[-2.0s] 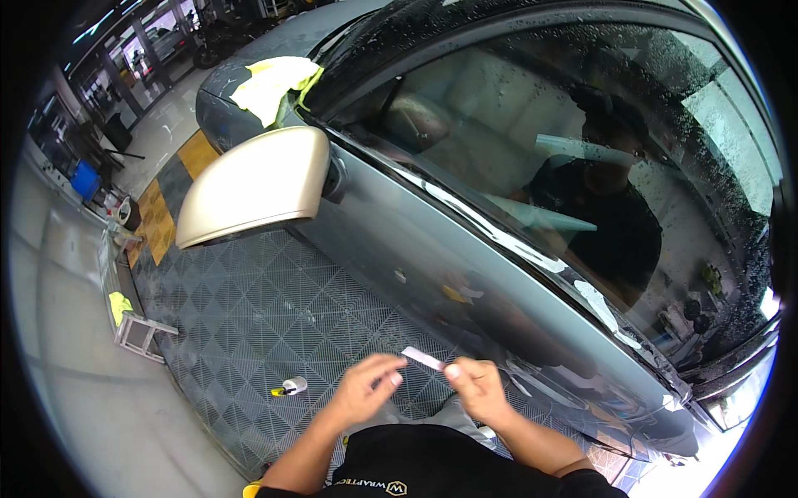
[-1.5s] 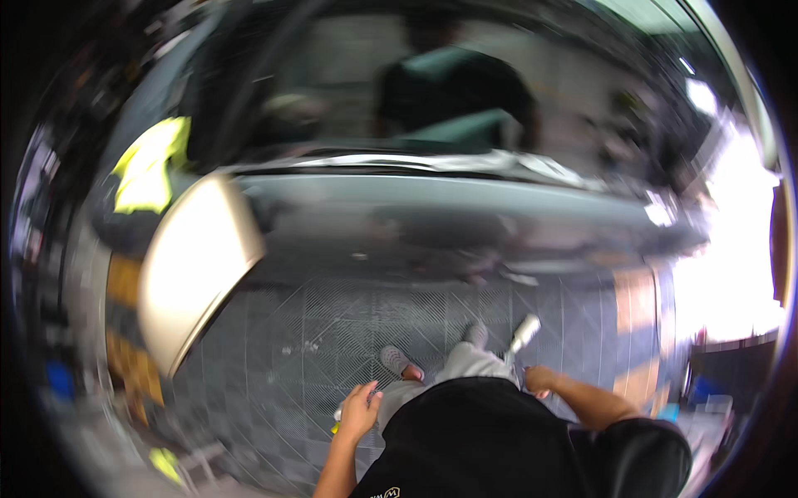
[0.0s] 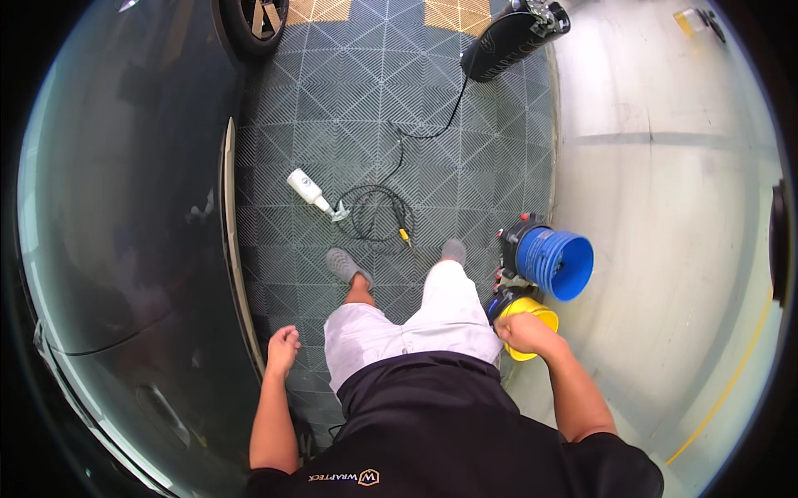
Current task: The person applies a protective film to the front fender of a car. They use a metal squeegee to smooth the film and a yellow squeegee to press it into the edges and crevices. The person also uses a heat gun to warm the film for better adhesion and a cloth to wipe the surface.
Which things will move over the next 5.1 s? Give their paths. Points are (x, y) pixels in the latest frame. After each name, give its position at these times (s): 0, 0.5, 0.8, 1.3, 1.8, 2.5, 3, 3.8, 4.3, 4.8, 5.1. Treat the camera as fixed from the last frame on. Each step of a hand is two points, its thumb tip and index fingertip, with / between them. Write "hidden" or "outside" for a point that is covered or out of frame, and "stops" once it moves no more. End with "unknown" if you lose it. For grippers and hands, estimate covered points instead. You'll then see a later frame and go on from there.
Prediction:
spray gun with yellow trigger and black hose: (405, 237) (405, 229) (405, 220) (432, 250) (339, 402) (109, 464) (124, 469) outside outside hidden hidden
clear protective film: (140, 414) (140, 414) (140, 414) (140, 414) (140, 414) (151, 400) (174, 413) (196, 453) (159, 409) (132, 379) (132, 366)
left hand: (297, 331)/(297, 328) (415, 234)/(396, 231) (411, 226)/(407, 225) (411, 256)/(394, 251) (356, 409)/(343, 401) (172, 476)/(162, 478) (188, 479)/(181, 479) outside (175, 470)/(161, 470) (140, 436)/(128, 433) (131, 419)/(126, 418)
right hand: (499, 327)/(497, 321) (510, 252)/(506, 232) (504, 237)/(497, 217) (413, 199)/(407, 192) (369, 393)/(318, 388) (122, 468)/(97, 456) (127, 470)/(108, 462) outside unknown

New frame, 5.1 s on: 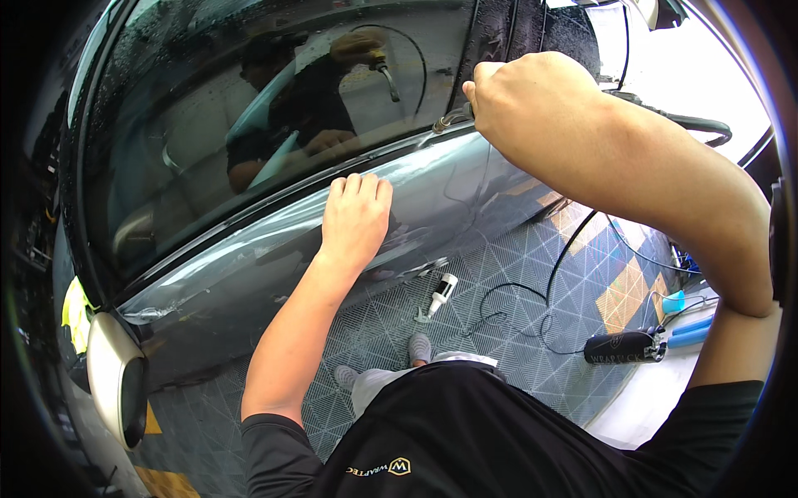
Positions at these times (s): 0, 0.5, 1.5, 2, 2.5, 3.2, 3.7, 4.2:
spray gun with yellow trigger and black hose: (461, 115) (522, 112) (122, 258) (466, 301) (469, 385) (475, 397) stops
yellow squeegee: hidden hidden hidden hidden hidden hidden (222, 456) (201, 354)
clear protective film: (362, 190) (366, 187) (218, 280) (248, 214) (228, 209) stops
left hand: (382, 196)/(381, 190) (381, 200)/(385, 180) (199, 297)/(193, 287) (161, 258)/(160, 247) (202, 379)/(203, 373) (285, 483)/(284, 480) (212, 462)/(216, 465) (89, 361)/(86, 338)
right hand: (510, 119)/(492, 92) (554, 116)/(532, 88) (165, 242)/(135, 218) (487, 333)/(475, 289) (470, 390)/(476, 382) (336, 420)/(337, 405) (238, 458)/(224, 436) (220, 367)/(199, 357)

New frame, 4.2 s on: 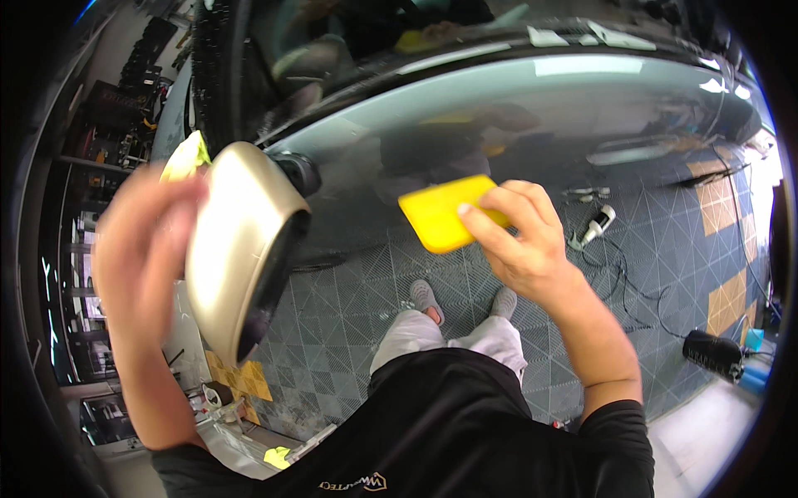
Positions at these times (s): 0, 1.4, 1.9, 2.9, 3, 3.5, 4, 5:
yellow squeegee: (451, 213) (262, 159) (312, 154) (307, 157) (306, 156) (326, 148) (360, 134) (418, 127)
clear protective film: (511, 44) (511, 44) (511, 44) (386, 77) (390, 76) (431, 74) (474, 59) (497, 54)
left hand: (213, 217)/(216, 174) (222, 163)/(238, 159) (245, 152)/(266, 149) (268, 135)/(274, 127) (270, 131)/(279, 120) (303, 103)/(319, 90) (354, 77)/(370, 71) (419, 57)/(431, 49)
right hand: (473, 236)/(458, 215) (302, 161)/(290, 145) (326, 176)/(309, 156) (317, 181)/(303, 156) (321, 180)/(307, 155) (334, 168)/(319, 143) (364, 157)/(354, 127) (431, 144)/(420, 104)

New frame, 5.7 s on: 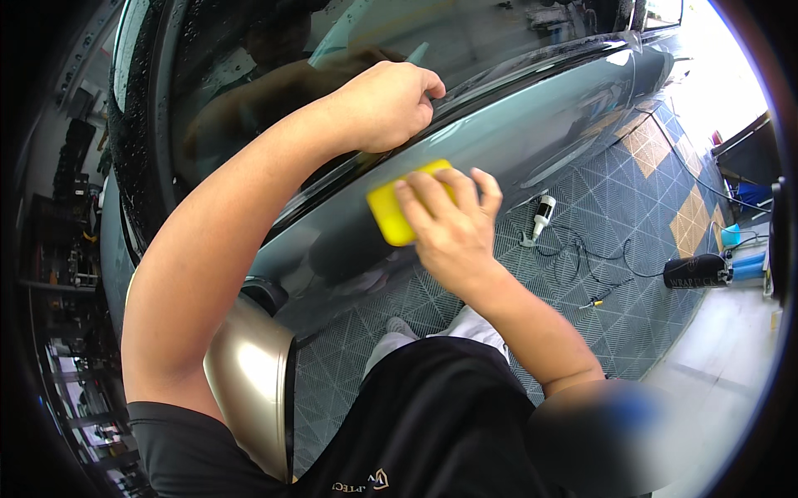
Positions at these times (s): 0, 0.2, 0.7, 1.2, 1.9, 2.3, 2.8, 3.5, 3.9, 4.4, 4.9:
yellow squeegee: (409, 202) (430, 163) (492, 134) (525, 116) (534, 133) (554, 119) (561, 91) (598, 88) (611, 65) (602, 97) (602, 107)
clear protective film: (443, 110) (466, 99) (464, 101) (489, 88) (455, 115) (455, 110) (445, 105) (454, 107) (463, 105) (402, 115) (402, 115)
left hand: (425, 109)/(433, 93) (456, 98)/(462, 82) (464, 91)/(468, 75) (509, 76)/(511, 64) (549, 65)/(546, 55) (569, 57)/(566, 48) (589, 47)/(583, 40) (603, 42)/(601, 33) (604, 46)/(608, 32) (583, 122)/(584, 94) (532, 258)/(516, 239)
right hand: (414, 209)/(405, 181) (445, 181)/(429, 149) (499, 147)/(493, 119) (529, 126)/(526, 98) (555, 131)/(548, 107) (570, 118)/(566, 93) (583, 95)/(577, 75) (614, 86)/(609, 69) (625, 68)/(618, 54) (629, 94)/(626, 80) (608, 116)/(601, 104)

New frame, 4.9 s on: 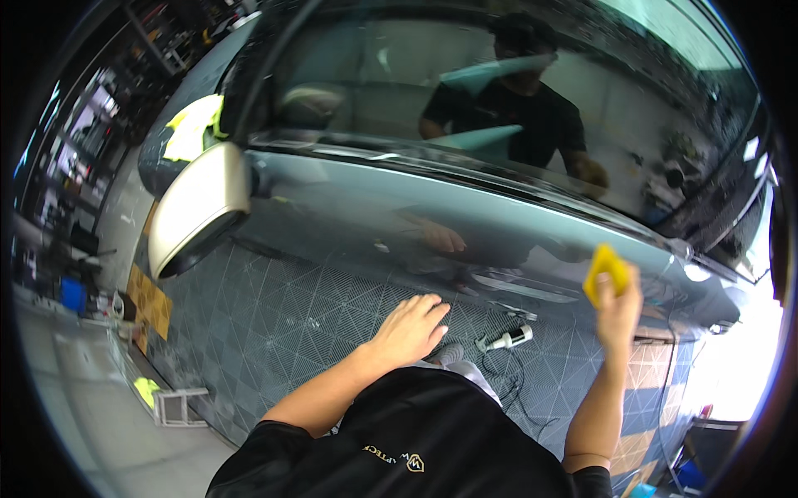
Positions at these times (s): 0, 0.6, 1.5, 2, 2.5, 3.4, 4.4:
yellow squeegee: (606, 274) (319, 203) (593, 317) (196, 309) (422, 370) stops
neon yellow microfiber cloth: (193, 127) (193, 127) (193, 127) (199, 131) (135, 294) (316, 196) (577, 343)
left hand: (444, 330)/(446, 307) (343, 378)/(339, 363) (228, 340)/(227, 338) (196, 128)/(192, 114) (153, 293)/(149, 284) (297, 345)/(301, 330) (523, 373)/(524, 324)
right hand: (598, 280)/(600, 266) (328, 202)/(330, 196) (589, 329)/(593, 319) (115, 261)/(106, 249) (325, 325)/(328, 294) (282, 197)/(277, 170) (571, 347)/(566, 329)

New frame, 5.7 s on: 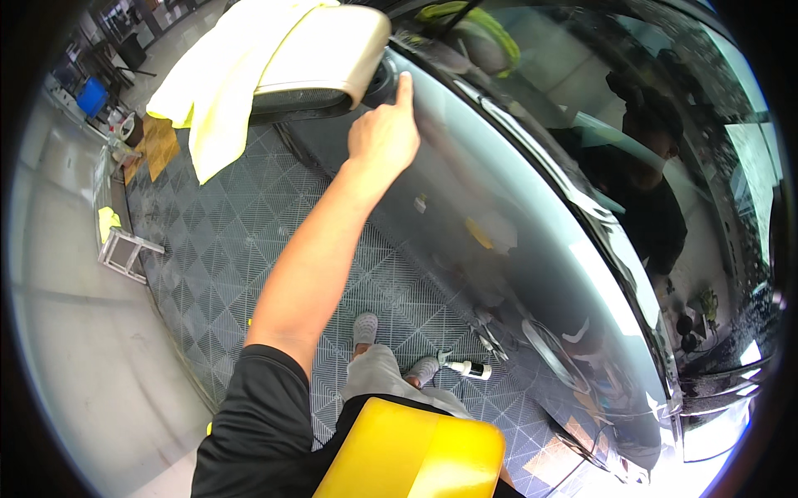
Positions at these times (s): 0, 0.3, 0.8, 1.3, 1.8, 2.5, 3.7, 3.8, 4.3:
slim metal utility knife: hidden hidden (556, 163) (457, 85) (456, 85) (473, 83) (452, 86) stops
left hand: (403, 123)/(404, 78) (415, 119)/(418, 73) (391, 95)/(401, 68) (407, 94)/(409, 60) (409, 90)/(410, 57) (409, 92)/(415, 58) (411, 92)/(421, 62) (411, 92)/(421, 63) (414, 84)/(413, 69)
right hand: (469, 459)/(471, 450) (517, 474)/(519, 472) (571, 206)/(576, 191) (484, 122)/(482, 102) (493, 127)/(477, 98) (486, 114)/(491, 97) (482, 115)/(474, 93) (482, 116)/(476, 94) (479, 114)/(480, 102)

